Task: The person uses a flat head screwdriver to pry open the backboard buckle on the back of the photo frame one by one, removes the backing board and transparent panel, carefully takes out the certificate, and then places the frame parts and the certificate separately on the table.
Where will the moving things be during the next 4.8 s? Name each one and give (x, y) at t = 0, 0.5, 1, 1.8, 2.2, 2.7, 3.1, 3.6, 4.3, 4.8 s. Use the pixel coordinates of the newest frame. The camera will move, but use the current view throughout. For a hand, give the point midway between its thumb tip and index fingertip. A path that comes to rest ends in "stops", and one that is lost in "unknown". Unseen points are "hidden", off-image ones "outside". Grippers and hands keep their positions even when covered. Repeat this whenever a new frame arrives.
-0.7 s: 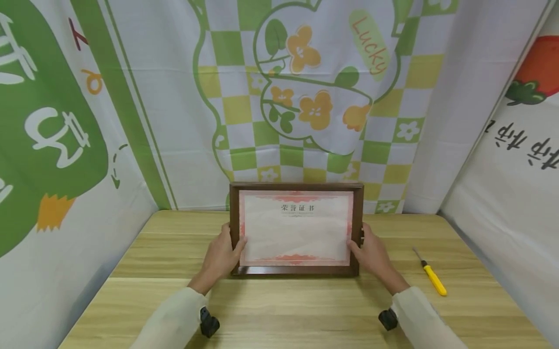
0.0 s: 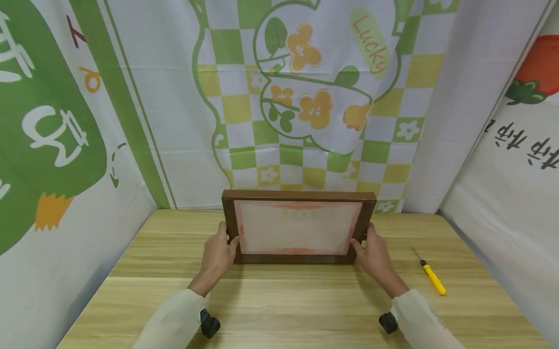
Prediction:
brown wooden photo frame: (298, 227) (300, 231) (298, 253) (295, 267) (293, 277) stops
yellow-handled flat head screwdriver: (431, 274) (431, 274) (431, 274) (431, 274) (431, 274) (431, 274) (431, 274) (431, 274) (417, 268) (364, 258)
left hand: (230, 231) (230, 237) (229, 245) (224, 252) (226, 259) (226, 264) stops
right hand: (347, 230) (348, 238) (349, 245) (350, 254) (344, 262) (344, 263) (346, 264) (418, 257) (407, 270) (357, 261)

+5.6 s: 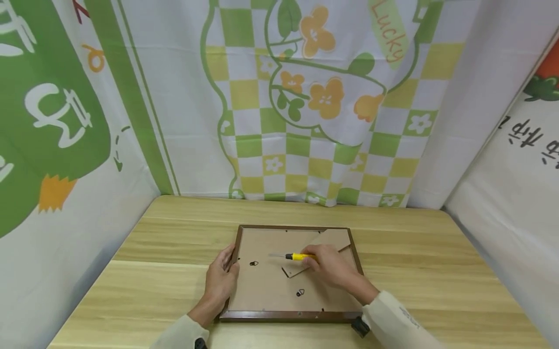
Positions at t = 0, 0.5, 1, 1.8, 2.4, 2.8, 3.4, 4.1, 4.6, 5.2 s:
yellow-handled flat head screwdriver: (297, 257) (283, 257) (276, 255) (267, 256) (255, 246) (236, 247) (255, 247) (256, 248) (277, 245) (290, 245)
left hand: (230, 252) (230, 252) (230, 252) (230, 253) (232, 253) (232, 253) (232, 252) (231, 252) (228, 257) (236, 241)
right hand: (294, 257) (280, 254) (273, 252) (265, 255) (247, 245) (229, 248) (247, 245) (250, 245) (271, 243) (285, 244)

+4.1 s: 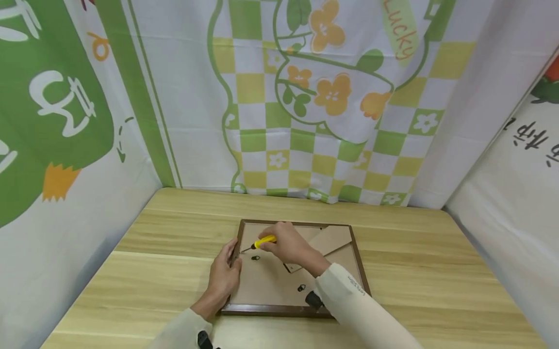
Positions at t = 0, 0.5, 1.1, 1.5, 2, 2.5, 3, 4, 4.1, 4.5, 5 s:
yellow-handled flat head screwdriver: (259, 242) (280, 240) (293, 240) (301, 243) (302, 244) (301, 246) (300, 246) (301, 248) (302, 248) (296, 251) (291, 256)
left hand: (233, 246) (230, 251) (238, 235) (251, 226) (249, 230) (243, 239) (238, 253) (251, 248) (250, 249) (247, 252) (248, 259)
right hand: (252, 240) (273, 238) (287, 239) (296, 241) (296, 242) (296, 243) (294, 244) (297, 245) (296, 246) (291, 249) (285, 253)

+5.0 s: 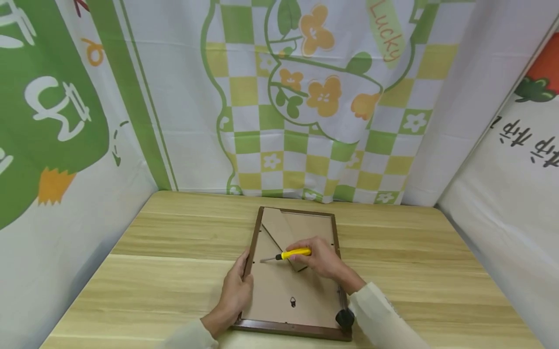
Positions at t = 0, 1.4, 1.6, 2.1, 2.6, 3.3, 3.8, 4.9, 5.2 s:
yellow-handled flat head screwdriver: (286, 255) (259, 258) (276, 254) (262, 252) (254, 255) (286, 240) (283, 230) (278, 225) (259, 224)
right hand: (280, 253) (254, 255) (267, 254) (252, 253) (245, 254) (279, 240) (277, 229) (270, 224) (252, 224)

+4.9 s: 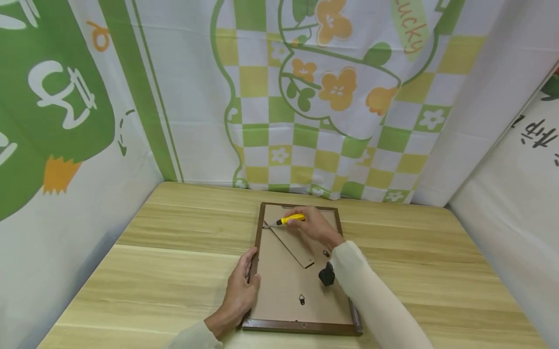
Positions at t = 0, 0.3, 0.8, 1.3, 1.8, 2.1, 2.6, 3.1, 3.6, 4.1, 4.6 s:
yellow-handled flat head screwdriver: (285, 221) (265, 220) (285, 221) (267, 215) (284, 221) (291, 223) (310, 229) (328, 227) stops
left hand: (251, 258) (252, 259) (251, 259) (252, 259) (251, 258) (251, 259) (252, 267) (256, 248) (273, 249) (286, 243) (285, 242)
right hand: (277, 220) (258, 219) (279, 220) (257, 216) (275, 220) (285, 222) (302, 229) (320, 226) stops

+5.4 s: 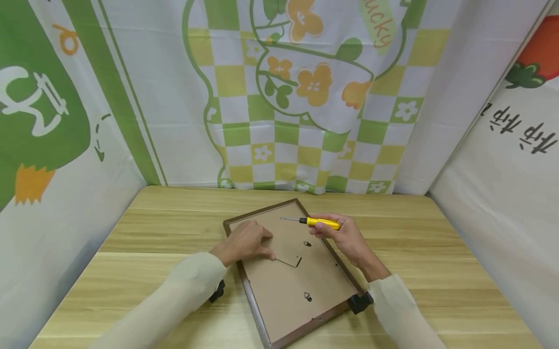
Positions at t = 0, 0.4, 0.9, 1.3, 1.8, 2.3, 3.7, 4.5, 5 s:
left hand: (267, 246) (261, 256) (263, 261) (264, 264) (266, 264) (267, 265) (237, 226) (227, 243) (218, 263)

